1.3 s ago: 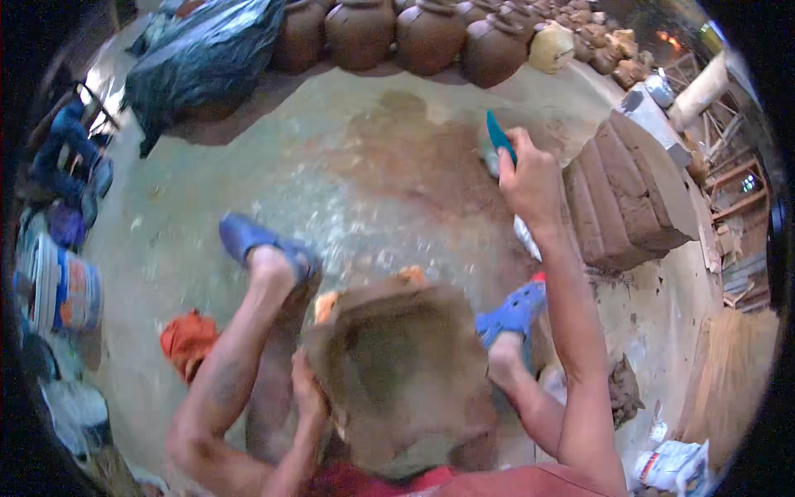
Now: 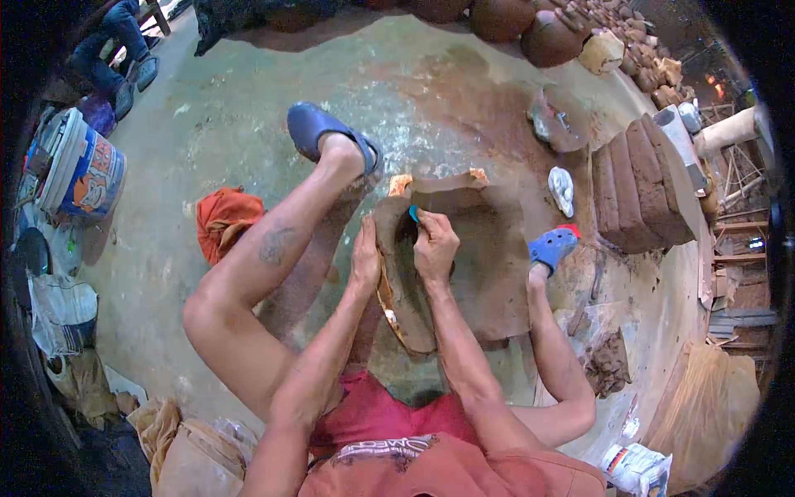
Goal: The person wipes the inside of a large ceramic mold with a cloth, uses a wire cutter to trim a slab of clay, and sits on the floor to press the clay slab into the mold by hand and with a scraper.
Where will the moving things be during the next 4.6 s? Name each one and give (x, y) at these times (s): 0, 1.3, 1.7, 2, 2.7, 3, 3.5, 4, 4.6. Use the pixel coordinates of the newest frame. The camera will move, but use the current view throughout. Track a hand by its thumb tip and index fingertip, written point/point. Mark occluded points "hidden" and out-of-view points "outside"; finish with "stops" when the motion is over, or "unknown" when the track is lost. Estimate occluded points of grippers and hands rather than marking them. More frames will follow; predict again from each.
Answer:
blue plastic scraper: (414, 214) (434, 334) (436, 210) (441, 303) (460, 249) (461, 339) (479, 253) (495, 288) (428, 279)
large clay-lined ceramic mold: (450, 263) (441, 260) (450, 260) (459, 262) (461, 266) (473, 263) (468, 268) (470, 263) (445, 262)
left hand: (362, 215)/(378, 211) (351, 204)/(378, 198) (366, 236)/(376, 220) (384, 232)/(386, 217) (410, 223)/(405, 208) (417, 214)/(411, 201) (419, 220)/(411, 204) (413, 221)/(409, 206) (367, 234)/(376, 226)
right hand: (421, 224)/(417, 209) (449, 323)/(435, 314) (450, 220)/(444, 207) (459, 306)/(454, 303) (478, 257)/(476, 253) (484, 341)/(475, 336) (493, 261)/(493, 259) (504, 312)/(503, 305) (432, 283)/(431, 283)

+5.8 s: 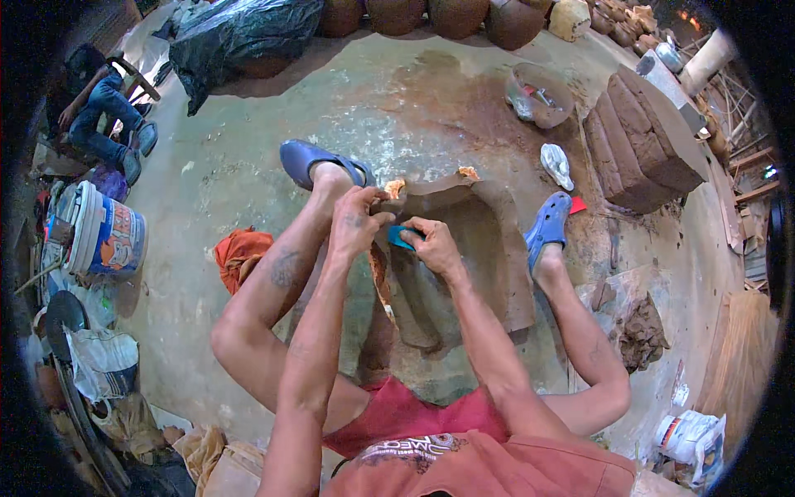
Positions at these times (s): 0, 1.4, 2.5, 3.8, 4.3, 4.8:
blue plastic scraper: (400, 236) (388, 338) (547, 319) (509, 291) (464, 249) (415, 207)
large clay-lined ceramic mold: (450, 261) (444, 254) (434, 250) (427, 262) stops
strip of excess clay: (404, 298) (345, 273) hidden hidden hidden hidden
long strip of excess clay: hidden hidden (506, 261) (506, 236) (505, 213) (518, 150)
left hand: (390, 219)/(384, 198) (337, 257)/(321, 236) (368, 239)/(379, 236) (522, 269)/(542, 262) (559, 232)/(573, 211) (574, 133)/(575, 104)
right hand: (404, 234)/(403, 228) (400, 343)/(405, 333) (553, 326)/(549, 319) (513, 287)/(504, 286) (466, 219)/(458, 220) (412, 205)/(410, 209)

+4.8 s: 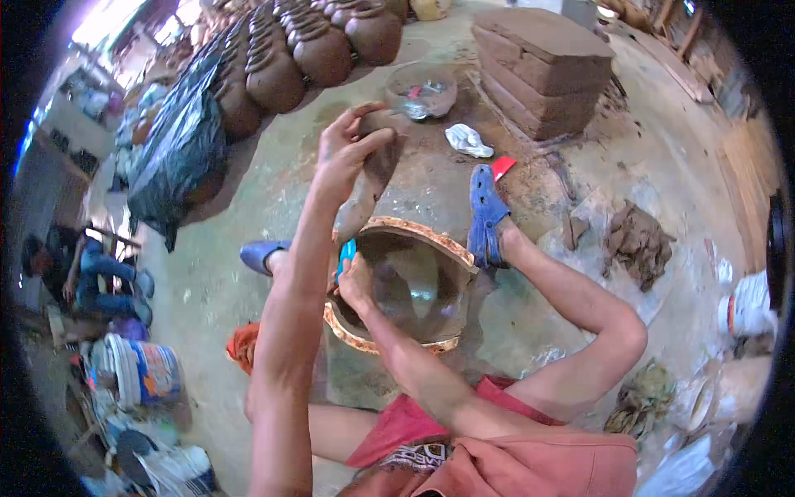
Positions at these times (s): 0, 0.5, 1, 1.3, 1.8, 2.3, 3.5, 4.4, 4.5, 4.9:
blue plastic scraper: (347, 256) (331, 227) (430, 211) (441, 241) (465, 298) (379, 308) (467, 176) (484, 206) stops
large clay-lined ceramic mold: (400, 286) (400, 286) (375, 298) (393, 286) (384, 282) (366, 293) stops
long strip of excess clay: (373, 174) (501, 108) (600, 238) (600, 238) hidden hidden hidden hidden hidden hidden
small clay trimming: hidden hidden hidden hidden hidden (390, 328) (343, 351) hidden hidden hidden
left hand: (389, 134)/(384, 107) (525, 79)/(502, 41) (338, 302)/(339, 310) (358, 334)/(359, 327) (312, 258)/(329, 256) (377, 333)/(371, 330) (338, 342)/(337, 337) (281, 233)/(309, 229) (253, 206)/(274, 195) (211, 198)/(155, 166)
right hand: (343, 256)/(345, 260) (333, 243)/(339, 249) (447, 214)/(450, 221) (438, 245)/(443, 243) (436, 323)/(433, 324) (363, 336)/(365, 328) (428, 201)/(421, 162) (648, 169)/(651, 124) (614, 193)/(606, 156) (515, 186)/(482, 148)

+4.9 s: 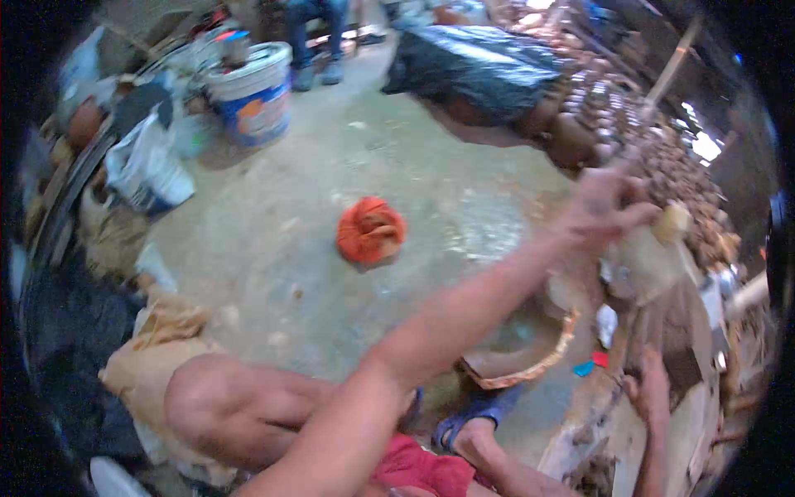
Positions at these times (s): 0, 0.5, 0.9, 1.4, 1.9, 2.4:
left hand: (648, 218)/(637, 145) (625, 155)/(609, 119) (612, 158)/(585, 150) outside/(627, 19) unknown
right hand: (632, 383)/(646, 349) (555, 216)/(573, 198) (640, 158)/(609, 161) unknown

